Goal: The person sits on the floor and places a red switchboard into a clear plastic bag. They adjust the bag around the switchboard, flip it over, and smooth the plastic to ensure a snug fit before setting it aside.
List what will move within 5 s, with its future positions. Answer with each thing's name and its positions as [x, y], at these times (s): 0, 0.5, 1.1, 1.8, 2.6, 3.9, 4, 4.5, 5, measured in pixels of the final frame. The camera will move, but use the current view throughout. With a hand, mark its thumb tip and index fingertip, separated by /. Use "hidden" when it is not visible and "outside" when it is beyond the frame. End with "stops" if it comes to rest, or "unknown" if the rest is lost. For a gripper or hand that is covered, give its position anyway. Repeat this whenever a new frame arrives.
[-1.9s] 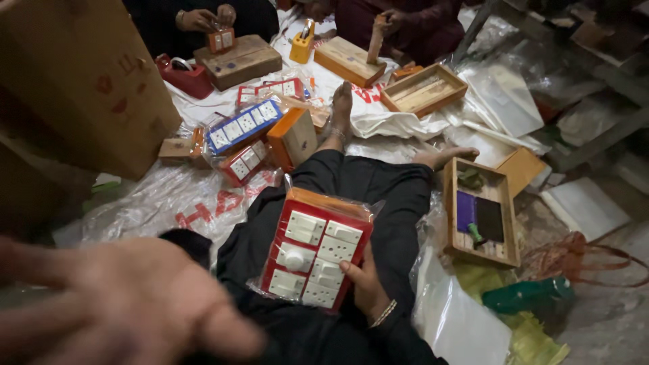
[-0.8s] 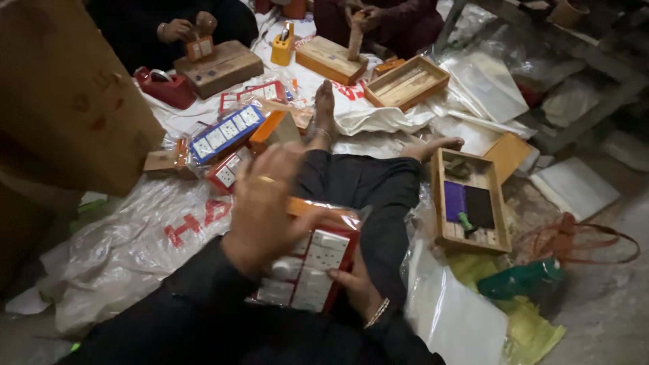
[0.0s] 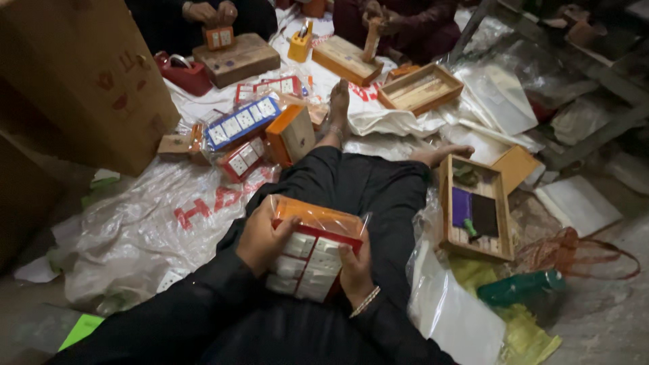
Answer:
red switchboard in clear plastic wrap: [310, 250] [316, 246] [311, 232] [316, 222] [304, 220] [286, 214] [286, 215] [293, 211] [303, 213]
left hand: [298, 215]/[288, 199] [301, 219]/[290, 202] [286, 220]/[282, 223] [286, 262]/[292, 247] [314, 272]/[313, 265] [304, 258]/[306, 230] [303, 254]/[306, 232] [303, 248]/[307, 231] [303, 255]/[311, 237]
right hand: [345, 244]/[346, 221] [344, 243]/[346, 223] [323, 249]/[325, 234] [341, 236]/[339, 221] [315, 263]/[345, 225] [331, 260]/[329, 260] [325, 262]/[326, 263] [324, 271]/[326, 270] [315, 273]/[319, 276]

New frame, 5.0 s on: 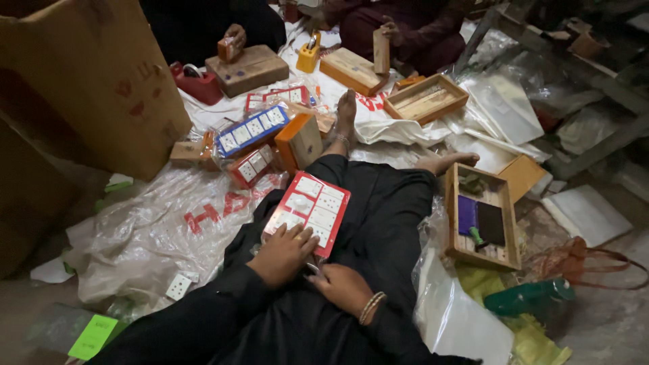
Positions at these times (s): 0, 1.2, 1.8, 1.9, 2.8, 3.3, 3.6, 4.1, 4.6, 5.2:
red switchboard in clear plastic wrap: [307, 214] [311, 235] [317, 247] [316, 243] [314, 221] [254, 124] [231, 115] [229, 104] stops
red switchboard with orange wooden sides: [299, 142] [299, 142] [299, 142] [299, 142] [299, 142] [299, 142] [299, 142] [299, 142] [301, 136] [299, 124]
left hand: [306, 255]/[314, 237] [297, 210]/[278, 180] [305, 224]/[291, 206] [302, 228]/[290, 207] [285, 237]/[283, 216] [232, 146]/[235, 145] [219, 117]/[225, 118] [260, 141]/[262, 143] [295, 142]/[275, 130] [286, 137]/[272, 119]
right hand: [319, 274]/[323, 277] [332, 254]/[341, 221] [333, 246]/[342, 227] [333, 245]/[341, 227] [341, 251]/[333, 233] [336, 251]/[329, 245] [331, 253]/[324, 250] stops

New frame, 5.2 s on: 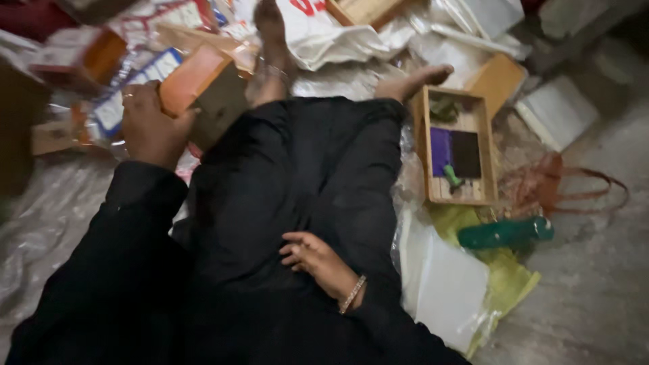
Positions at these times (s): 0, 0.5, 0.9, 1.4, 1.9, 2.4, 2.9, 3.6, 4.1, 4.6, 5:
red switchboard with orange wooden sides: [203, 93] [292, 207] [323, 248] [329, 250] [330, 250] [331, 253] [328, 253] [337, 268] outside stops
clear plastic bag: hidden hidden hidden hidden hidden [436, 276] [431, 265] [448, 282] [382, 296] [280, 256] [308, 233]
left hand: [192, 111]/[160, 88] [244, 239]/[262, 210] [279, 283]/[290, 256] [289, 281]/[290, 259] [287, 280]/[289, 259] [288, 277]/[292, 257] [285, 275]/[289, 254] [295, 285]/[296, 257] [352, 343]/[365, 328] [236, 241]/[230, 238] [208, 221]/[196, 231]
right hand: [293, 245]/[284, 236] [373, 244]/[373, 230] [445, 242]/[453, 234] [408, 249]/[416, 251] [421, 262]/[414, 253] [412, 248]/[410, 240] [413, 247]/[411, 243] [460, 251]/[450, 242] [343, 301]/[326, 273] [343, 311]/[337, 271] [412, 231]/[403, 227]

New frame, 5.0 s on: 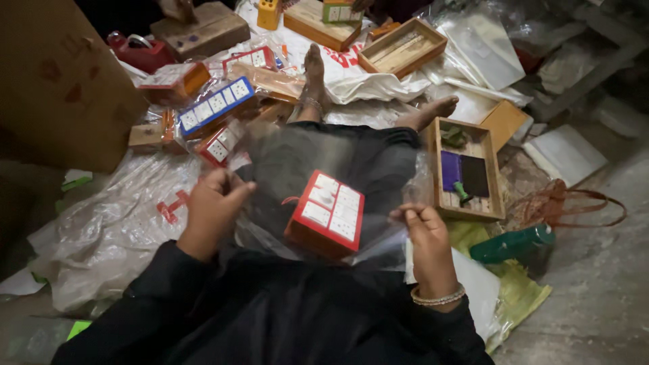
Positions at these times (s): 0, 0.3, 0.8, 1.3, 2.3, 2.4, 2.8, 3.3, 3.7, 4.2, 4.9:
clear plastic bag: [324, 198] [329, 209] [323, 223] [293, 225] [354, 278] [359, 283] [350, 281] [347, 286] [350, 278] [364, 286] [357, 302]
left hand: [251, 184]/[241, 191] [260, 197]/[263, 198] [256, 190]/[245, 206] [248, 166]/[235, 180] [343, 250]/[334, 239] [346, 256]/[338, 241] [340, 256]/[339, 243] [348, 259]/[342, 245] [344, 259]/[345, 235] [343, 244]/[342, 232] [354, 257]/[339, 233]
right hand: [408, 213]/[400, 209] [415, 206]/[415, 210] [413, 207]/[416, 216] [364, 251]/[375, 236] [451, 202]/[559, 188] [437, 210]/[557, 185] [482, 203]/[596, 209] [390, 253]/[448, 181] [384, 229]/[380, 224] [394, 231]/[397, 227] [371, 239]/[371, 245]

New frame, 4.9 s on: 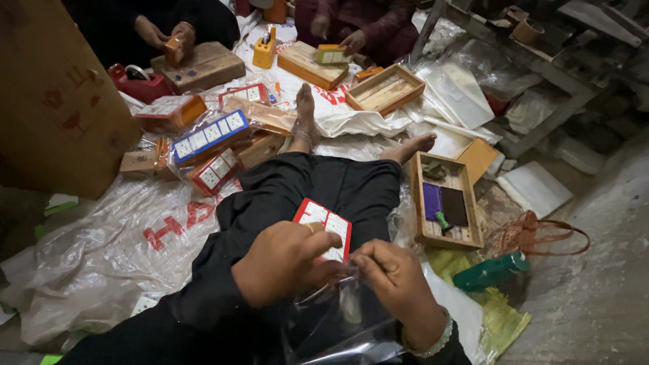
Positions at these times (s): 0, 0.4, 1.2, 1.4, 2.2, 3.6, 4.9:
red switchboard with orange wooden sides: [322, 231] [322, 231] [322, 231] [322, 231] [319, 230] [266, 256] [268, 240]
clear plastic bag: [345, 316] [334, 319] [330, 306] [311, 308] [312, 301] [257, 299] [276, 266]
left hand: [342, 273]/[329, 250] [334, 288]/[331, 279] [281, 255]/[263, 262] [264, 232]/[261, 253] [289, 254]/[290, 253] [210, 233]/[214, 240] [236, 203]/[237, 206]
right hand: [357, 258]/[357, 263] [367, 256]/[358, 264] [398, 273]/[387, 292] [412, 314]/[403, 322] [339, 270]/[339, 273] [343, 250]/[334, 258] [315, 212]/[311, 212]

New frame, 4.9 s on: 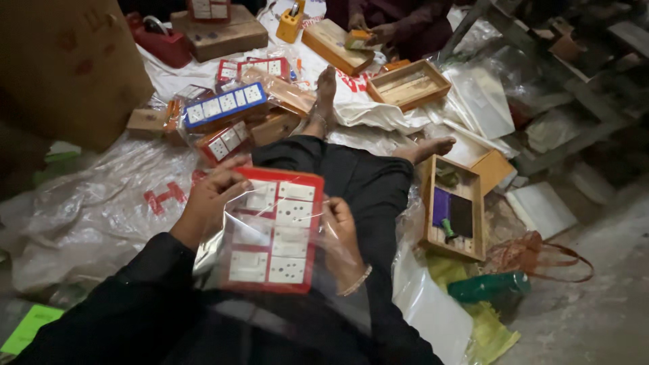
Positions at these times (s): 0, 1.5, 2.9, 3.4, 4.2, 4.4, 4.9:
red switchboard with orange wooden sides: [272, 230] [288, 217] [289, 228] [288, 234] [286, 242] [288, 247] [290, 248]
clear plastic bag: [279, 259] [271, 276] [253, 298] [273, 256] [290, 267] [286, 274] [293, 268]
left hand: [244, 190]/[245, 192] [238, 193]/[240, 195] [241, 199]/[246, 195] [238, 214]/[243, 200] [241, 209]/[242, 206] [236, 213]/[237, 212] [243, 211]/[240, 214]
right hand: [324, 208]/[319, 207] [342, 228]/[342, 231] [339, 228]/[340, 230] [340, 234]/[339, 235] stops

